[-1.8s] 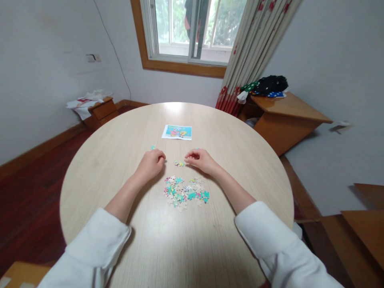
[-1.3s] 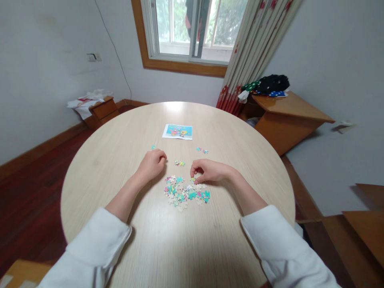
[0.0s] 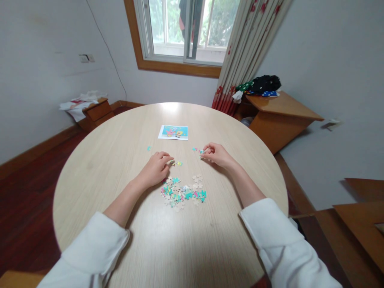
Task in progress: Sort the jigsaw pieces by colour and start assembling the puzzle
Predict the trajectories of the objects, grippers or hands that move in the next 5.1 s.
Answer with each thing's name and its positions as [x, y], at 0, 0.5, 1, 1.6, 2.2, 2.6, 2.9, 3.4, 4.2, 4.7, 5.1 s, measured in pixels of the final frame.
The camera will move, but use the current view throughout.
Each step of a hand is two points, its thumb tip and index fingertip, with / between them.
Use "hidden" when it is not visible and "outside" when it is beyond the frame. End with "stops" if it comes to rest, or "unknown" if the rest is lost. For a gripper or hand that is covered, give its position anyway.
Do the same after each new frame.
pale multicoloured jigsaw piece: [199, 178] [199, 174] [178, 164] [177, 163] [206, 149] [208, 152] [207, 154] [193, 156] [203, 157] [207, 157] [207, 157]
turquoise patterned jigsaw piece: hidden hidden hidden hidden hidden hidden hidden hidden [195, 178] [196, 178] [177, 167]
left hand: [167, 165]/[175, 161] [165, 161]/[170, 161] [176, 159]/[178, 168] [177, 161]/[173, 169] [167, 155]/[167, 158] [166, 152]/[164, 157] [165, 152]/[164, 156] [164, 152]/[162, 156] [164, 152]/[163, 156] [163, 153]/[162, 157] [177, 161]/[177, 170]
right hand: [200, 156]/[202, 153] [201, 182]/[200, 177] [179, 165]/[182, 165] [178, 163]/[175, 159] [207, 150]/[205, 146] [208, 153]/[206, 148] [210, 153]/[206, 151] [195, 154]/[194, 154] [202, 158]/[204, 157] [195, 181]/[198, 178] [179, 170]/[181, 170]

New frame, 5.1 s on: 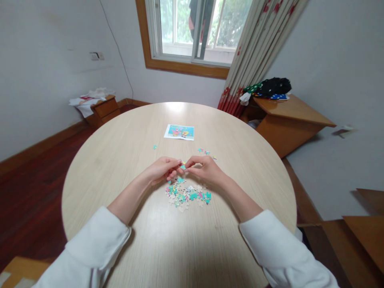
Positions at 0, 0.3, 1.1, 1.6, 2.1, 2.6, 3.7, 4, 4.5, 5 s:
turquoise patterned jigsaw piece: [183, 167] [183, 166] [145, 143] [147, 146] [141, 157] [142, 163] stops
turquoise jigsaw piece: hidden hidden hidden [181, 181] [180, 179] [182, 179] [184, 172] [177, 166] [150, 154] [176, 167]
left hand: [183, 161]/[183, 170] [182, 165]/[182, 168] [142, 143]/[143, 145] [145, 147]/[144, 148] [140, 157]/[139, 157] [141, 164]/[140, 163] [186, 175]/[184, 181] [177, 168]/[172, 174] [151, 155]/[145, 162] [175, 163]/[174, 170]
right hand: [186, 170]/[187, 171] [184, 168]/[183, 167] [193, 159]/[190, 160] [193, 161]/[190, 161] [181, 180]/[180, 180] [182, 182]/[183, 181] [183, 172]/[183, 173] [187, 165]/[184, 166] [185, 178]/[184, 180] [185, 177]/[185, 178]

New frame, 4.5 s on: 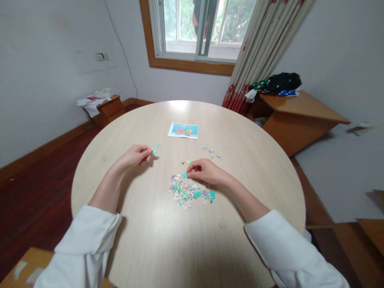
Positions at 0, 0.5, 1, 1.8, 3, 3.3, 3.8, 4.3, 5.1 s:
turquoise jigsaw piece: [154, 152] [180, 165] [179, 168] hidden [179, 167] stops
turquoise jigsaw piece: [185, 175] [185, 175] [185, 174] [185, 177] [145, 172] stops
turquoise and pink jigsaw piece: hidden hidden hidden hidden hidden [176, 180] [176, 174] [177, 171] [151, 147]
left hand: [155, 153]/[149, 160] [179, 161]/[177, 168] [178, 166]/[172, 170] [186, 179]/[184, 179] [148, 171]/[137, 168] [164, 165]/[157, 167] [179, 174]/[177, 177] [178, 169]/[176, 174] [150, 143]/[151, 141]
right hand: [188, 176]/[188, 178] [188, 175]/[188, 177] [186, 178]/[184, 174] [186, 179]/[187, 180] [181, 178]/[180, 174] [176, 182]/[176, 182] [177, 175]/[179, 180] [179, 168]/[179, 173] [202, 151]/[202, 156]

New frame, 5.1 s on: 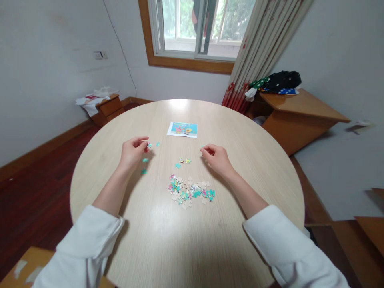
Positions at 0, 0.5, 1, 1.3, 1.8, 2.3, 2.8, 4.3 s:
turquoise and pink jigsaw piece: [149, 146] [152, 145] [187, 160] [190, 158] [225, 148] [219, 148] stops
left hand: [149, 142]/[150, 139] [152, 143]/[151, 142] [185, 160]/[182, 161] [184, 158]/[182, 160] [178, 156]/[178, 158] stops
right hand: [202, 150]/[201, 154] [204, 148]/[203, 152] [189, 159]/[185, 160] [191, 155]/[190, 160] [223, 143]/[226, 150] [219, 145]/[220, 151] stops

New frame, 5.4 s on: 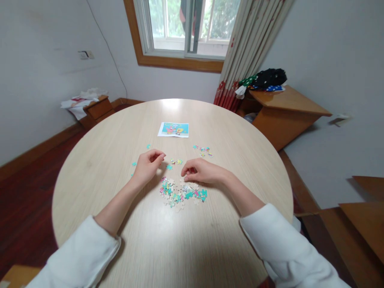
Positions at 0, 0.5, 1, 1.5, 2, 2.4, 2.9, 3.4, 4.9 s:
pink jigsaw piece: [183, 179] [183, 182] [174, 167] [175, 167] [201, 165] [209, 164] hidden hidden hidden
light blue jigsaw piece: hidden hidden hidden hidden hidden [194, 185] [192, 185] [185, 175] [187, 152]
left hand: [165, 156]/[165, 158] [165, 155]/[164, 157] [177, 163]/[171, 174] [177, 165]/[173, 172] [175, 164]/[173, 170] [168, 157]/[167, 162] [166, 155]/[165, 160] [171, 160]/[171, 167] [160, 150]/[154, 159]
right hand: [184, 180]/[183, 179] [181, 184]/[184, 183] [177, 172]/[178, 173] [174, 171]/[171, 165] [200, 162]/[199, 162] [209, 161]/[208, 157] [195, 192]/[192, 185] [184, 177]/[188, 175] [186, 152]/[191, 154]

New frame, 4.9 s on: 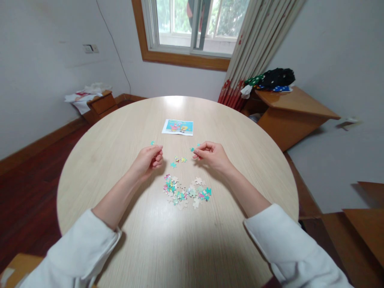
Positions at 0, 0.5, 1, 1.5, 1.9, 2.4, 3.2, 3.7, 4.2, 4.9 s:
light blue jigsaw piece: [193, 150] [183, 166] [148, 145] [145, 143] stops
dark multicoloured jigsaw piece: [199, 182] [199, 182] [199, 182] [199, 182] [197, 178] [198, 178] [195, 177] [188, 161] [184, 161] [202, 151]
left hand: [165, 147]/[159, 155] [182, 167]/[182, 170] [147, 144]/[145, 149] [144, 143]/[141, 148] [143, 143]/[139, 148] [138, 143]/[140, 143] [142, 143]/[144, 144] [170, 150]/[173, 157] [181, 161]/[180, 162] [170, 151]/[167, 152]
right hand: [191, 149]/[196, 152] [182, 164]/[184, 162] [192, 167]/[192, 169] [196, 180]/[195, 178] [198, 184]/[196, 180] [198, 184]/[196, 180] [194, 181]/[198, 179] [188, 164]/[190, 163] [188, 160]/[186, 159] [200, 149]/[201, 148]

